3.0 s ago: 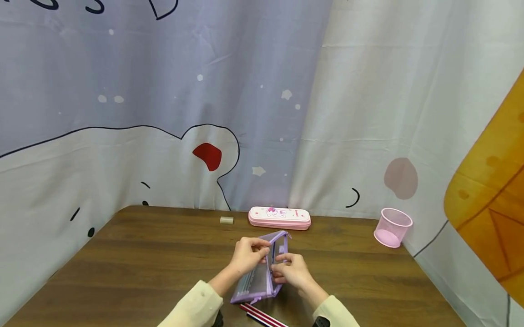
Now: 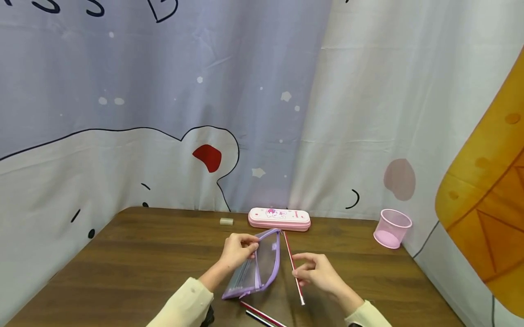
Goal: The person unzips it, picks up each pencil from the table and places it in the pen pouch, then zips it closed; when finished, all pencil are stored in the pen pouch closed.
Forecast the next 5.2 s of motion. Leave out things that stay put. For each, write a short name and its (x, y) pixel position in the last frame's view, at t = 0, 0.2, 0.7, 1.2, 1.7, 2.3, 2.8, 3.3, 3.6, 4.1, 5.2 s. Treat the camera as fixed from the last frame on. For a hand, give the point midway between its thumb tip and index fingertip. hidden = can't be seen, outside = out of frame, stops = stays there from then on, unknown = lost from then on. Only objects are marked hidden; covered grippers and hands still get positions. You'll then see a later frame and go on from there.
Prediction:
red striped pencil: (293, 267) (280, 269) (270, 265) (265, 263) hidden hidden hidden hidden hidden hidden hidden
red striped pencil: (267, 317) (267, 317) (267, 317) (267, 317) (267, 317) (267, 318) (275, 320) (294, 294) (307, 274) (278, 271) (268, 266)
right hand: (289, 263) (277, 263) (267, 259) (264, 262) (278, 287) outside outside (309, 313) (302, 271) (274, 267) (266, 261)

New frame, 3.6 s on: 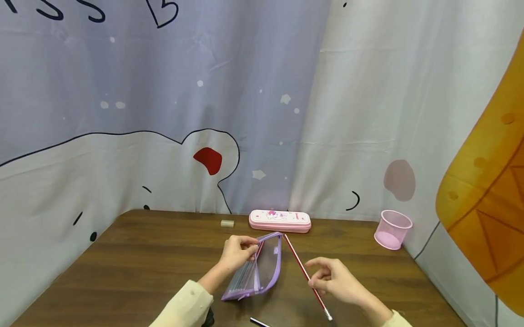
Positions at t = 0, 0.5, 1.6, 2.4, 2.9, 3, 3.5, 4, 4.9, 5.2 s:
red striped pencil: (307, 276) (279, 273) (269, 268) hidden hidden hidden hidden hidden hidden hidden
black pencil: (261, 323) (261, 323) (261, 323) (261, 323) (274, 315) (276, 313) (289, 304) (302, 263) (275, 266) (272, 263)
left hand: (255, 243) (257, 244) (263, 246) (260, 245) (258, 244) (258, 244) (257, 243) (258, 242) (264, 245) (266, 246)
right hand: (303, 273) (275, 269) (267, 263) unknown

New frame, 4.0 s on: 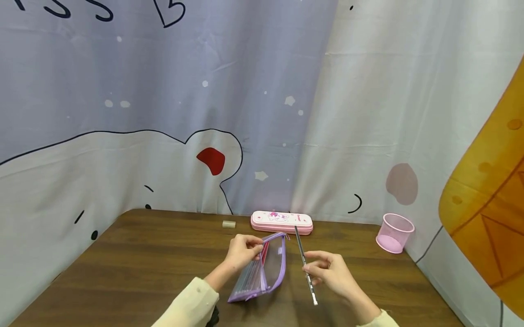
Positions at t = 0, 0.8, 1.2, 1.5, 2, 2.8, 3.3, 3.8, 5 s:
purple mesh pen pouch: (260, 271) (261, 274) (261, 275) (262, 276) (265, 277) (266, 286) (263, 273) (265, 263) (268, 263)
black pencil: (305, 265) (277, 268) (274, 265) (272, 265) hidden hidden hidden hidden hidden
left hand: (260, 244) (266, 247) (268, 247) (268, 247) (264, 251) (263, 258) (228, 255) (234, 257) (242, 243)
right hand: (299, 260) (274, 261) (271, 262) (272, 261) (299, 264) (301, 276) (297, 271) (298, 262) (301, 257)

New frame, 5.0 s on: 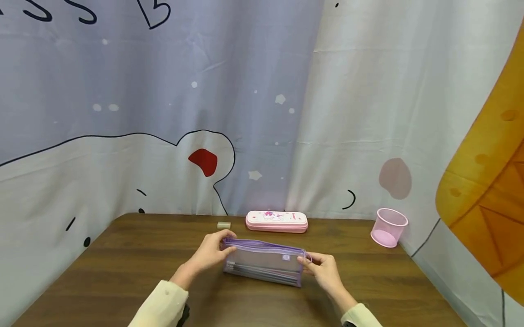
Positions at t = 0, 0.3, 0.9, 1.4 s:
purple mesh pen pouch: (264, 263) (257, 265) (252, 264) (253, 265)
left hand: (236, 244) (271, 251) (294, 247) (287, 254)
right hand: (296, 255) (289, 257) (286, 261) (284, 260)

